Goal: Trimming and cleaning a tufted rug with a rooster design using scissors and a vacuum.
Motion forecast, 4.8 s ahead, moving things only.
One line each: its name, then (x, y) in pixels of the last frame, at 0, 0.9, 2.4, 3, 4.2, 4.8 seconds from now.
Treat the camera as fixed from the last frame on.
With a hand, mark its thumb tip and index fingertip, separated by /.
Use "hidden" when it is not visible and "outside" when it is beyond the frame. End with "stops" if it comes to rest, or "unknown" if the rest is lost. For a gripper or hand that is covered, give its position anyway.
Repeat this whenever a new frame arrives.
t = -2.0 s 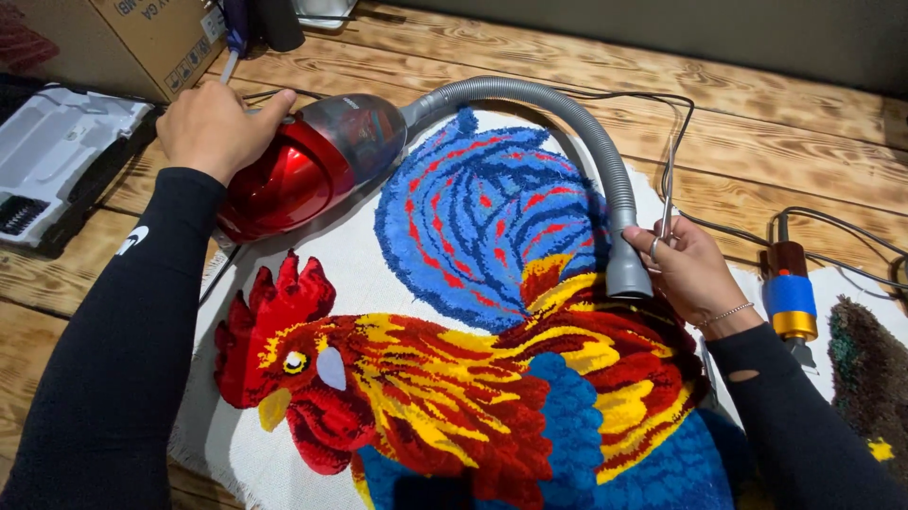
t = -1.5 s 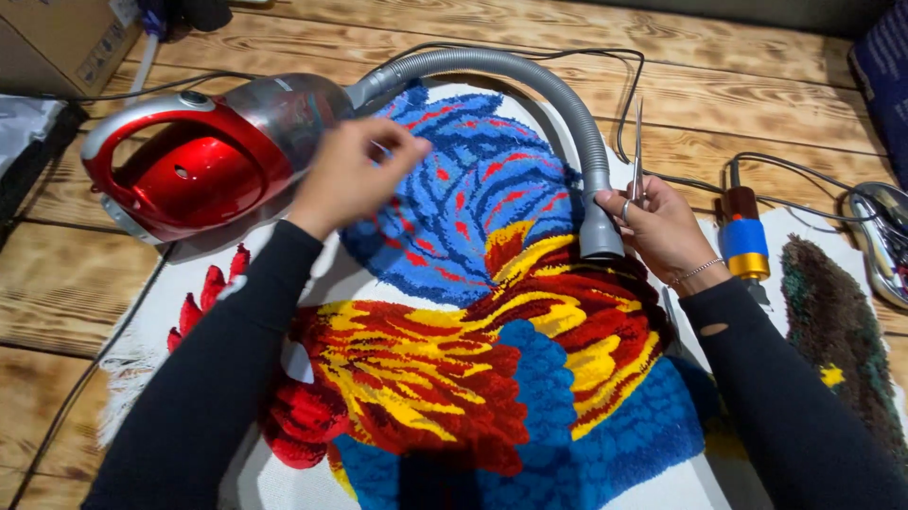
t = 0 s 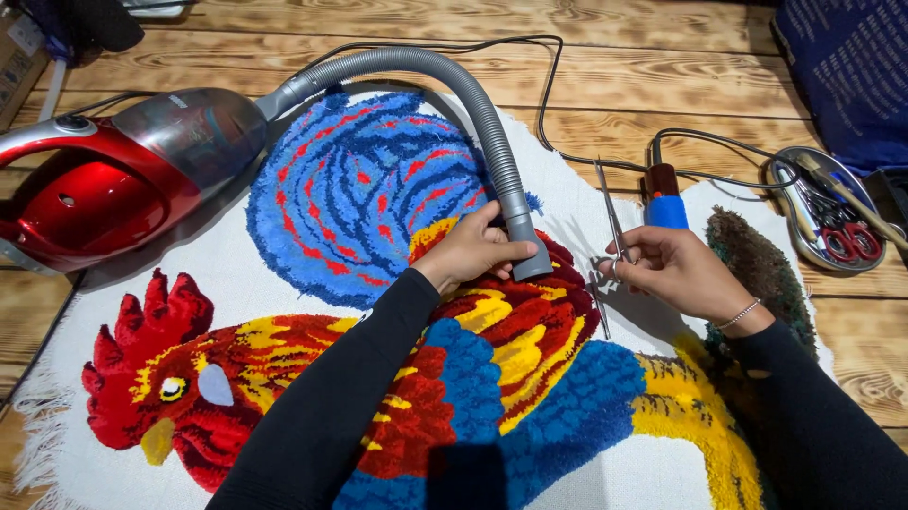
grey vacuum hose with nozzle: (471, 96) (466, 94) (469, 150) (476, 178) (480, 195) (481, 196)
long silver scissors: (614, 227) (602, 226) (628, 311) (597, 323) (585, 324) (587, 322)
left hand: (534, 248)/(526, 214) (530, 233)/(529, 223) (516, 238)/(504, 227) (517, 250)/(503, 240) (510, 242)/(500, 235) (509, 241)/(501, 233)
right hand: (608, 268)/(607, 260) (610, 273)/(606, 252) (664, 338)/(660, 312) (620, 358)/(648, 337) (617, 360)/(616, 327) (618, 350)/(615, 329)

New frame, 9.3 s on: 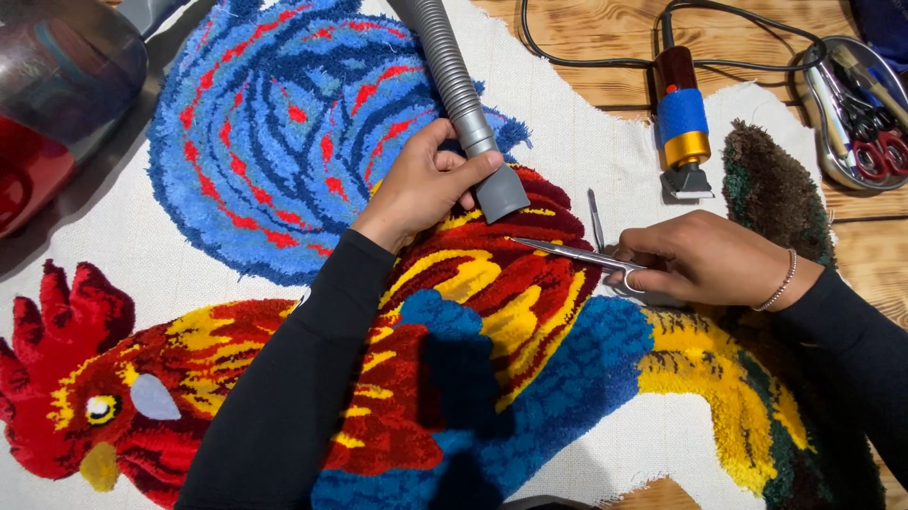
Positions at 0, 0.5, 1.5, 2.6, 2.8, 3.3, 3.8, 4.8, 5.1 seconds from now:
right hand: (628, 285)/(619, 261) (622, 289)/(623, 264) (625, 284)/(615, 262) (611, 295)/(616, 265) (620, 281)/(615, 261) (614, 282)/(604, 259) (606, 291)/(608, 262) (650, 271)/(617, 243) (627, 284)/(625, 252)

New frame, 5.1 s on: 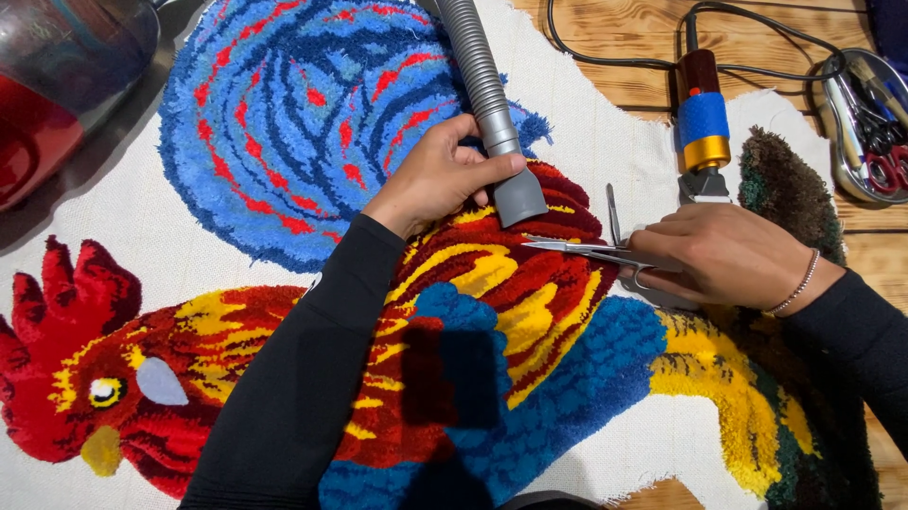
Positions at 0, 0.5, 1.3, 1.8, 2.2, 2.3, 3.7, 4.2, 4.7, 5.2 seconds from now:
left hand: (519, 163)/(507, 142) (518, 162)/(507, 141) (517, 160)/(506, 137) (516, 160)/(505, 136) (517, 160)/(506, 137) (518, 161)/(506, 137) (518, 180)/(505, 156) (528, 183)/(515, 162) stops
right hand: (636, 285)/(635, 253) (631, 288)/(630, 255) (631, 284)/(624, 250) (626, 282)/(621, 254) (621, 282)/(611, 253) (624, 288)/(614, 256) (648, 291)/(641, 254) (654, 294)/(645, 252) (647, 293)/(636, 256) (643, 300)/(637, 260)

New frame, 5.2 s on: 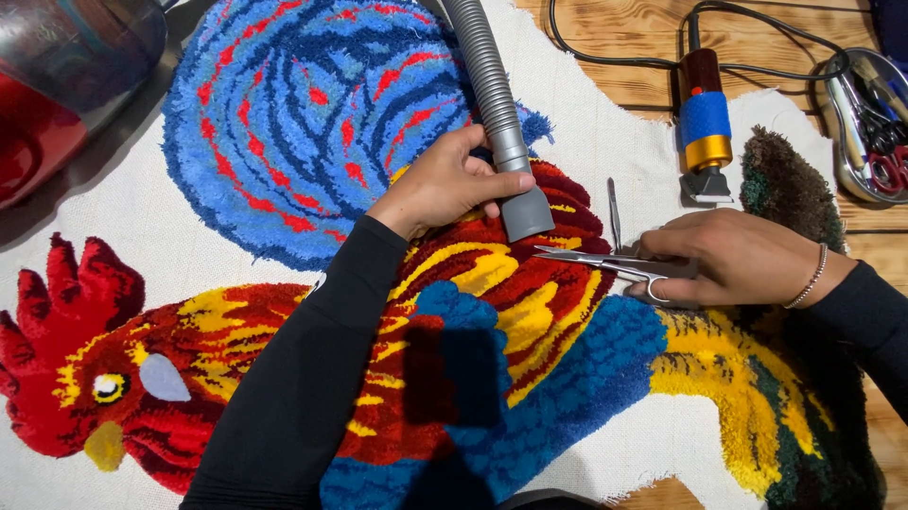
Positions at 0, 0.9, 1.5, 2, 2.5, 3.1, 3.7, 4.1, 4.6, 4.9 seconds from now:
right hand: (646, 300)/(641, 260) (649, 287)/(642, 259) (648, 291)/(646, 266) (640, 287)/(635, 262) (638, 292)/(631, 261) (632, 294)/(631, 267) (631, 298)/(628, 264) (633, 300)/(638, 268) (658, 280)/(633, 252) (650, 286)/(637, 253)

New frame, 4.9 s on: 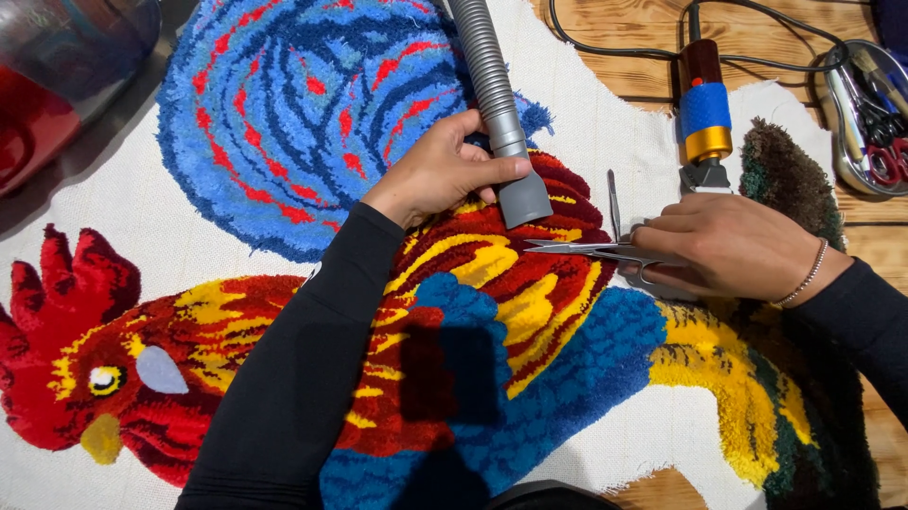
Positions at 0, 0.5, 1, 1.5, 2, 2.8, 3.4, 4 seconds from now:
right hand: (650, 280)/(637, 246) (633, 285)/(632, 250) (638, 278)/(625, 247) (636, 278)/(618, 245) (633, 280)/(619, 250) (619, 290)/(630, 275) (623, 295)/(634, 271) (629, 280)/(621, 263)

